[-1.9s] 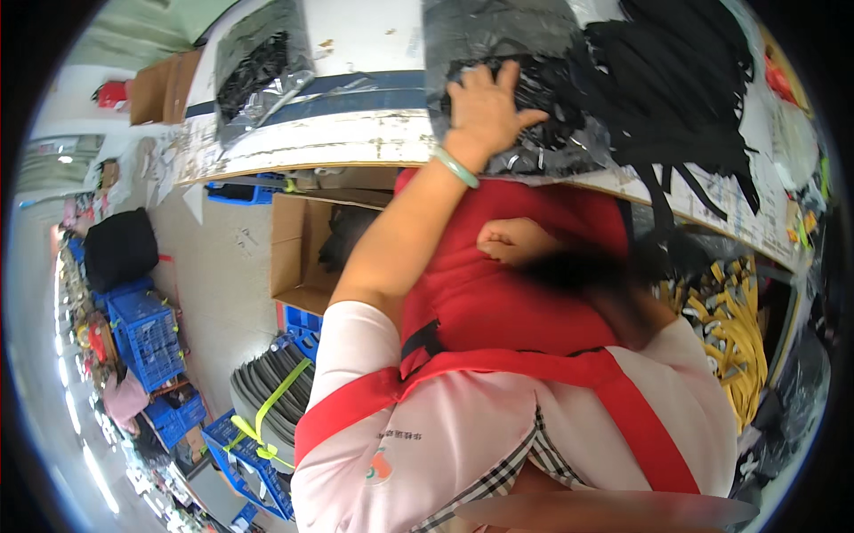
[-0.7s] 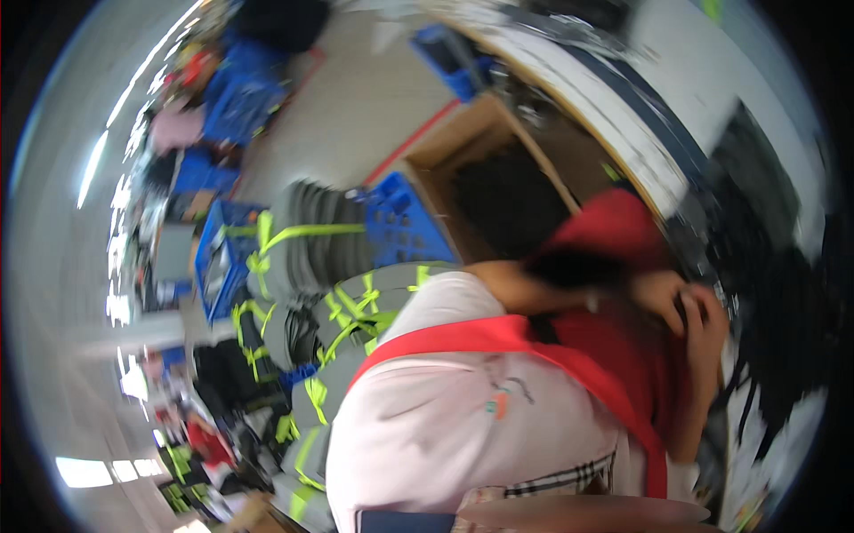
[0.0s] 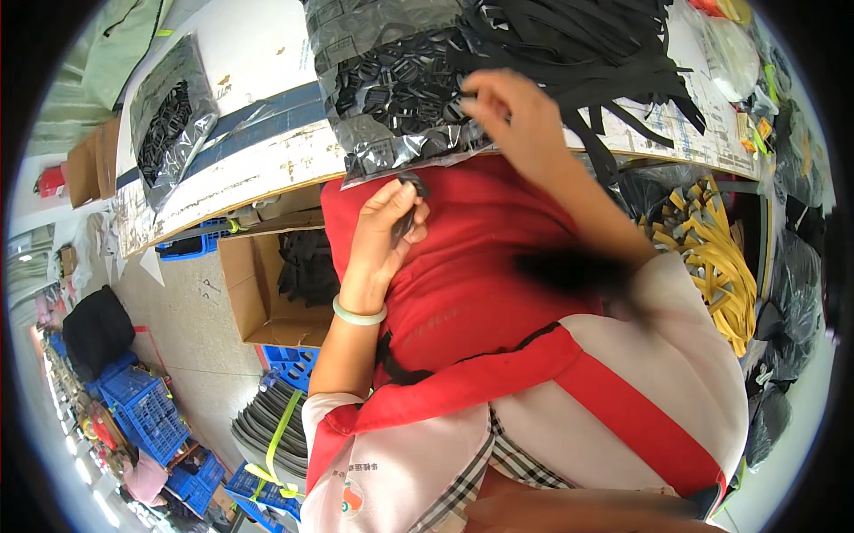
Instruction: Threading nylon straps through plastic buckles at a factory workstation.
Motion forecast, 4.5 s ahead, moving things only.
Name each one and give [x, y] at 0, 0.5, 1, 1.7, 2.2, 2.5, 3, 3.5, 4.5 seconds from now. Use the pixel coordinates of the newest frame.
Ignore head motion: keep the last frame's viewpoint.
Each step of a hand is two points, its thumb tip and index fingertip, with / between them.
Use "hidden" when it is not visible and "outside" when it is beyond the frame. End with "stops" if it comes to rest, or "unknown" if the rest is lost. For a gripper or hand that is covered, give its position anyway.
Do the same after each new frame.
black nylon strap: hidden [442, 228] [458, 225] [454, 261] [453, 241] [429, 226] [421, 228] [366, 259] hidden
black plastic buckle: [412, 184] [401, 182] [404, 187] [395, 190] [400, 193] [403, 210] [406, 207] [366, 289] hidden
handful of black buckles: [403, 224] [385, 232] [381, 226] [379, 230] [388, 236] [389, 253] [380, 238] [319, 301] [400, 290]
left hand: [413, 189]/[419, 188] [398, 195]/[409, 196] [407, 204]/[401, 188] [400, 205]/[392, 190] [407, 214]/[402, 200] [392, 213]/[401, 206] [401, 213]/[399, 205] [351, 294]/[350, 284] [416, 253]/[430, 262]
right hand: [465, 113]/[468, 96] [425, 200]/[430, 204] [427, 194]/[427, 207] [428, 192]/[422, 202] [418, 192]/[413, 197] [421, 208]/[415, 202] [424, 219]/[423, 202] [384, 220]/[388, 228] [425, 247]/[412, 245]

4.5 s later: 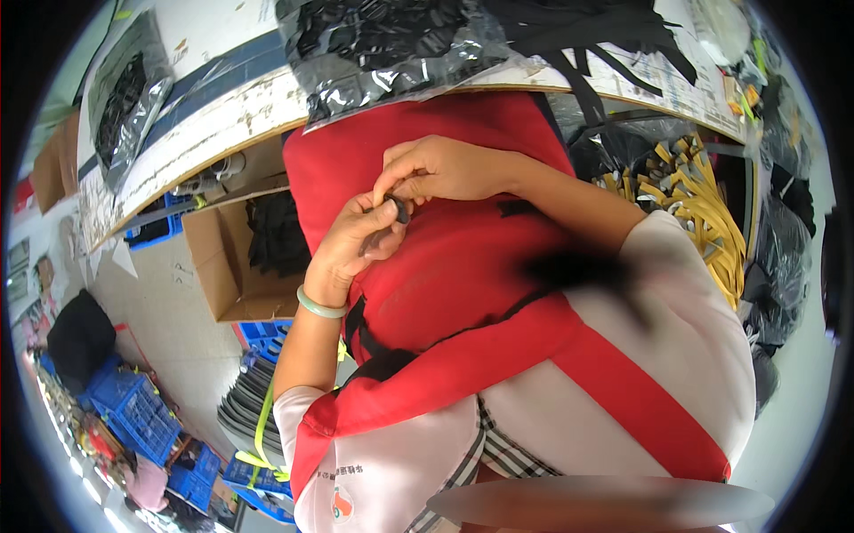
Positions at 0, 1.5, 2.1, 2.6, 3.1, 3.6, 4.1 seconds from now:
black nylon strap: hidden [449, 171] [445, 192] [408, 177] [398, 179] [317, 238] hidden
black plastic buckle: [399, 209] [363, 142] [372, 143] [374, 156] [385, 155] [259, 275] hidden
handful of black buckles: [374, 241] [371, 198] [363, 189] [361, 208] [354, 197] [224, 313] [345, 265]
left hand: [390, 197]/[407, 208] [375, 158]/[394, 166] [381, 157]/[384, 152] [368, 171]/[383, 167] [376, 168]/[372, 153] [254, 289]/[239, 270] [363, 231]/[346, 173]
right hand: [400, 189]/[385, 189] [401, 134]/[399, 138] [395, 140]/[387, 157] [398, 160]/[392, 153] [398, 171]/[418, 176] [353, 163]/[356, 173] [365, 213]/[369, 211]

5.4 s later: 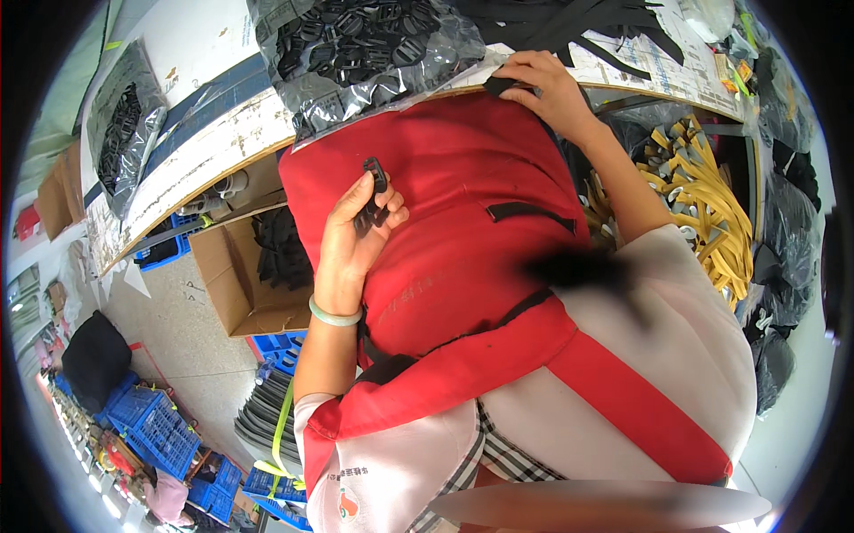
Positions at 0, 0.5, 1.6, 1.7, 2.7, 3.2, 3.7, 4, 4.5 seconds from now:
black nylon strap: hidden hidden [434, 201] [441, 203] [385, 195] [272, 271] hidden hidden hidden
black nylon strap: hidden hidden hidden hidden hidden hidden [428, 162] [329, 215] [346, 229]
black plastic buckle: [375, 175] [394, 165] [373, 158] [376, 161] [374, 177] [228, 335] hidden hidden hidden
black plastic buckle: hidden hidden hidden hidden hidden hidden [363, 226] [384, 242] [349, 254]
handful of black buckles: [370, 213] [377, 211] [367, 207] [364, 209] [333, 214] [216, 361] hidden hidden hidden
left hand: [362, 176]/[381, 181] [380, 169]/[399, 171] [381, 178]/[374, 163] [382, 180]/[375, 166] [364, 189]/[360, 172] [195, 349]/[193, 332] [359, 227]/[364, 202] [392, 232]/[402, 222] [329, 266]/[321, 255]
right hand: [511, 84]/[506, 73] [551, 36]/[545, 25] [387, 143]/[381, 153] [389, 142]/[379, 152] [383, 162]/[383, 175] [467, 118]/[467, 106] [430, 155]/[420, 145] [333, 231]/[329, 221] [350, 246]/[345, 239]

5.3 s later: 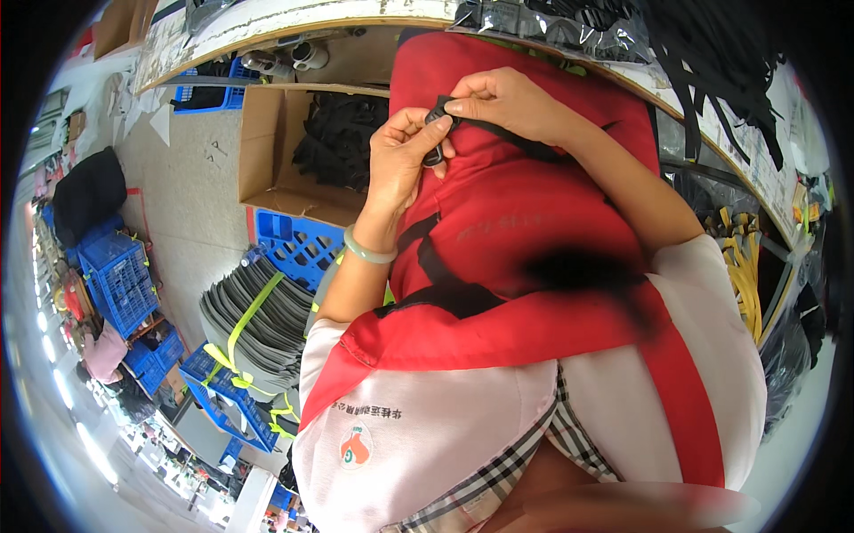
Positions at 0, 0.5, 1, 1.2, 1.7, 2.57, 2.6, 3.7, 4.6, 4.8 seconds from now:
black nylon strap: [512, 137] [541, 124] [515, 142] [519, 137] [484, 89] [454, 126] [456, 124] hidden hidden hidden
black plastic buckle: [436, 120] [432, 94] [452, 86] [457, 83] [466, 76] [449, 118] [436, 130] hidden hidden hidden
black plastic buckle: [432, 155] [427, 135] [426, 120] [415, 121] [447, 132] [412, 160] [399, 169] [487, 128] [543, 102] [552, 110]
left hand: [444, 125]/[442, 119] [442, 104]/[443, 95] [459, 103]/[450, 90] [452, 102]/[450, 89] [455, 82]/[462, 79] [437, 123]/[443, 113] [416, 135]/[424, 123] [477, 131]/[490, 110] [535, 103]/[539, 102] [545, 109]/[550, 111]
right hand: [454, 106]/[453, 115] [475, 79]/[471, 89] [469, 76]/[460, 90] [477, 74]/[458, 82] [501, 80]/[491, 74] [469, 88]/[467, 103] [470, 82]/[466, 97] [504, 112]/[502, 134] [651, 97]/[658, 82] [659, 106]/[662, 92]

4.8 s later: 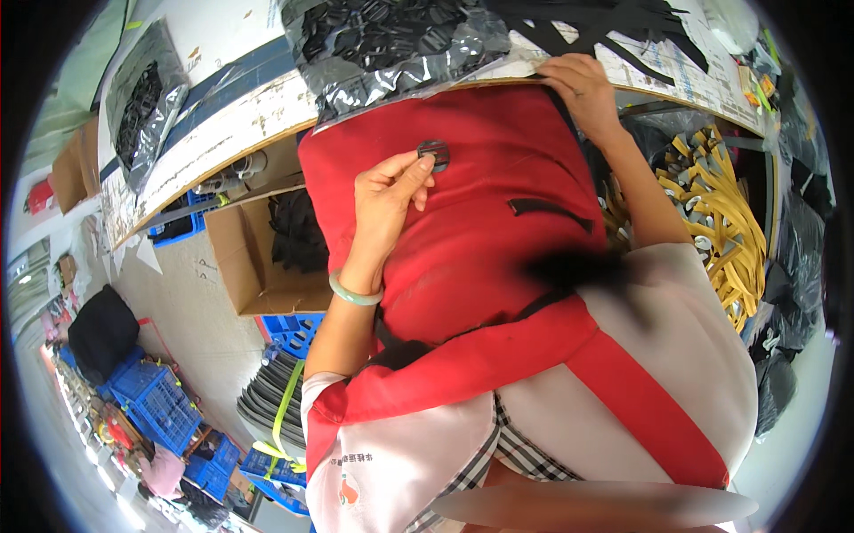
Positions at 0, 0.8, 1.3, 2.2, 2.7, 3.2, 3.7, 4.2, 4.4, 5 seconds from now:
black nylon strap: [544, 77] [459, 183] [435, 222] [404, 177] [269, 255] hidden hidden hidden hidden hidden
black plastic buckle: [432, 156] [389, 150] [383, 156] [388, 160] [271, 290] hidden hidden hidden hidden hidden
black plastic buckle: hidden hidden hidden hidden hidden hidden hidden [421, 67] [413, 81] [424, 149]
handful of black buckles: hidden hidden hidden hidden hidden hidden [363, 31] [381, 107] [373, 143] [408, 184]
left hand: [424, 160]/[433, 156] [395, 165]/[389, 152] [361, 164]/[383, 153] [385, 176]/[380, 162] [275, 290]/[265, 272] [411, 48]/[386, 7] [376, 4]/outside [411, 85]/[416, 69] [392, 114]/[402, 98] [418, 151]/[427, 146]
right hand: [544, 83]/[540, 67] [402, 132]/[398, 143] [403, 157]/[399, 153] [399, 152]/[399, 149] [400, 149]/[406, 158] [406, 195]/[411, 198] [409, 179]/[415, 182] [431, 57]/[427, 75] [426, 77]/[430, 92] [463, 85]/[456, 80]

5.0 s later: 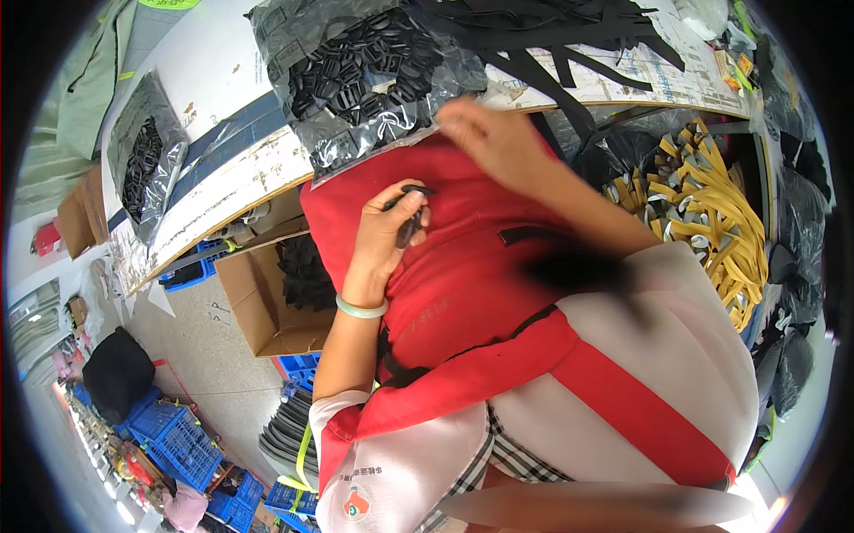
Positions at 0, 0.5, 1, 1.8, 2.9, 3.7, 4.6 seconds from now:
black nylon strap: hidden hidden [460, 218] [442, 215] [403, 226] hidden hidden
black plastic buckle: [418, 192] [402, 180] [398, 178] [388, 186] [394, 212] hidden hidden
black plastic buckle: hidden hidden hidden hidden hidden [364, 260] [387, 206]
handful of black buckles: [406, 227] [394, 221] [381, 215] [387, 227] [380, 251] [389, 292] [384, 249]
left hand: [412, 195]/[420, 189] [399, 183]/[407, 193] [403, 195]/[400, 185] [401, 209]/[392, 198] [384, 222]/[381, 210] [391, 264]/[374, 220] [376, 209]/[391, 217]
right hand: [448, 127]/[441, 121] [488, 24]/[488, 15] [411, 184]/[418, 194] [403, 178]/[395, 180] [403, 199]/[407, 211] [371, 249]/[367, 247] [469, 47]/[478, 40]

